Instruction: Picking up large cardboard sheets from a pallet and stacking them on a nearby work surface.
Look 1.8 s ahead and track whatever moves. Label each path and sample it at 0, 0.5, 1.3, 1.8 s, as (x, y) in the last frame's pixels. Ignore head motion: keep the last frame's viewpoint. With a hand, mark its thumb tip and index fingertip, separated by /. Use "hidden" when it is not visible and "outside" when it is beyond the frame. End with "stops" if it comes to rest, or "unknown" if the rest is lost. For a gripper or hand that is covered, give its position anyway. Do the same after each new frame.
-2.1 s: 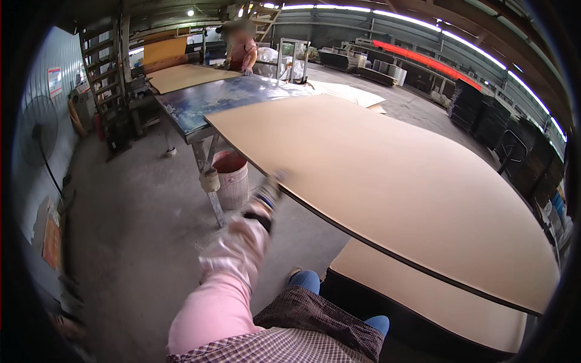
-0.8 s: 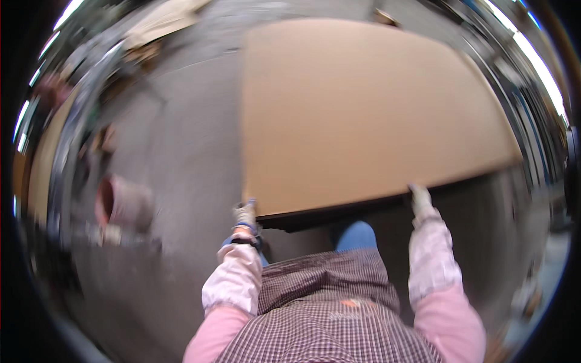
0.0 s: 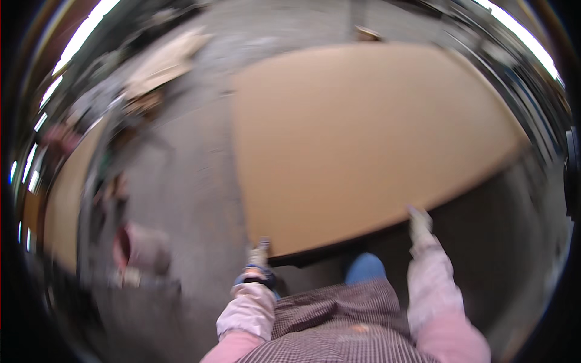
large tan cardboard sheet: (363, 145) (333, 142) stops
large tan cardboard sheet: (68, 200) (68, 200) (69, 218) (172, 112)
left hand: (266, 238)/(259, 240) (276, 233)/(248, 227) (120, 204)/(126, 203) (93, 262)/(96, 258)
right hand: (409, 207)/(409, 204) (415, 207)/(418, 212) (189, 241)/(190, 218) unknown

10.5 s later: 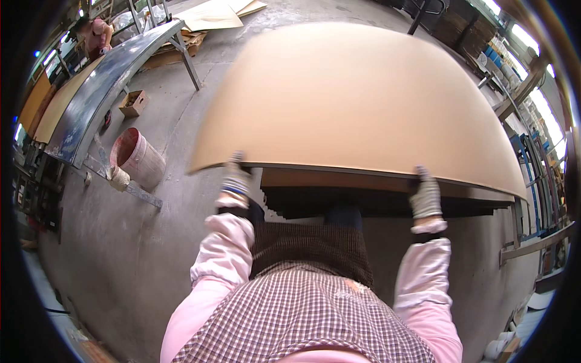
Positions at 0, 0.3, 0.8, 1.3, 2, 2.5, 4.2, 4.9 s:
large tan cardboard sheet: (363, 104) (367, 119) (372, 123) (390, 138) (383, 131) (359, 126) (359, 126) hidden
large tan cardboard sheet: (60, 103) (60, 103) (60, 103) (60, 103) (60, 103) (60, 103) (361, 112) (375, 121)
left hand: (240, 150)/(247, 151) (248, 167)/(250, 166) (266, 182)/(261, 182) (259, 181)/(255, 179) (258, 182)/(247, 180) (157, 190)/(162, 191) (277, 160)/(273, 156) (272, 181)/(267, 183)
right hand: (414, 175)/(418, 167) (412, 182)/(412, 182) (404, 190)/(402, 196) (399, 186)/(402, 192) (393, 187)/(401, 194) (393, 188)/(395, 192) (396, 166)/(396, 167) (401, 194)/(404, 199)

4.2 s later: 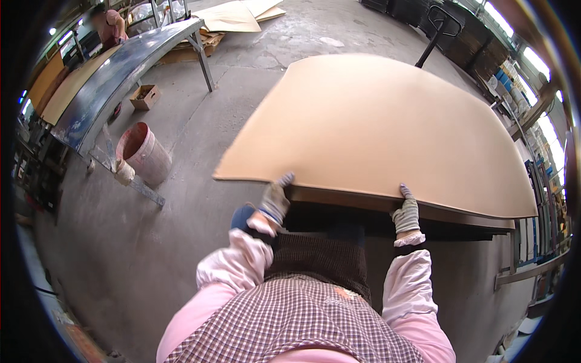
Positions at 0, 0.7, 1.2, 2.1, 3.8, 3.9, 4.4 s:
large tan cardboard sheet: (377, 132) (387, 140) (401, 158) (381, 151) (381, 151) (381, 151) hidden
large tan cardboard sheet: (71, 86) (71, 86) (71, 86) (71, 86) (333, 115) (362, 122) (377, 140)
left hand: (287, 174)/(283, 168) (279, 192)/(273, 192) (279, 184)/(268, 180) (205, 178)/(198, 178) (179, 145)/(184, 142) (239, 154)/(243, 150) (249, 180)/(250, 179)
right hand: (405, 187)/(405, 187) (406, 213)/(409, 218) (403, 209)/(402, 217) (394, 222)/(395, 226) (540, 210)/(540, 203) (450, 209)/(457, 199) (421, 211)/(422, 215)

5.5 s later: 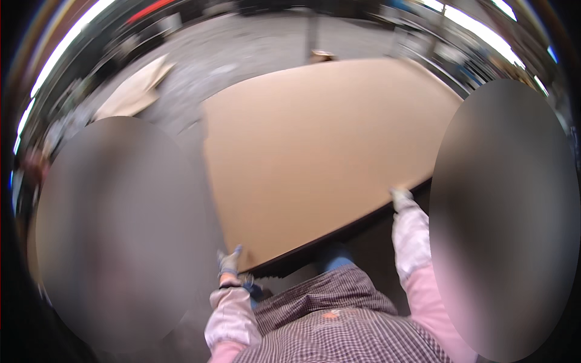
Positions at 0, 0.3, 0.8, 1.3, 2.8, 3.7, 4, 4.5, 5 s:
large tan cardboard sheet: (318, 154) (344, 152) (317, 141) (317, 141) (317, 141) hidden hidden hidden hidden
large tan cardboard sheet: (36, 251) (36, 251) (36, 251) (36, 251) (296, 156) (316, 143) (311, 146) (314, 143) (304, 147)
left hand: (247, 247)/(233, 245) (248, 242)/(234, 242) (207, 255)/(191, 259) (131, 335)/(142, 329) (249, 238)/(245, 233) (247, 258)/(241, 258) (244, 255)/(239, 255) stops
right hand: (397, 192)/(403, 196) (390, 187)/(400, 197) (391, 201)/(393, 199) (356, 188)/(359, 188) (363, 198)/(366, 187) (381, 192)/(383, 193) (381, 193)/(383, 193) (386, 192)/(388, 195) (382, 191)/(382, 190)

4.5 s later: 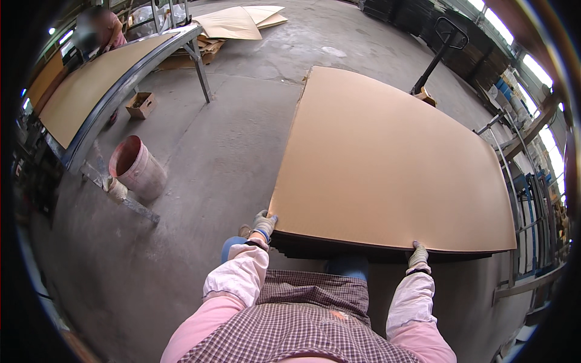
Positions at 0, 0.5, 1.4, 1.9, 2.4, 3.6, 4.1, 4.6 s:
large tan cardboard sheet: (390, 163) (381, 161) (344, 159) (344, 159) (344, 159) hidden hidden hidden
large tan cardboard sheet: (91, 86) (91, 86) (93, 93) (294, 73) (384, 169) (403, 181) (413, 189) (402, 171)
left hand: (275, 218)/(266, 213) (273, 220)/(263, 215) (208, 110)/(214, 108) (77, 158)/(84, 155) (267, 193)/(269, 188) (263, 214)/(260, 213) (259, 211)/(254, 210) (282, 210)/(258, 193)
right hand: (415, 240)/(414, 244) (413, 238)/(412, 237) (258, 180)/(262, 165) unknown

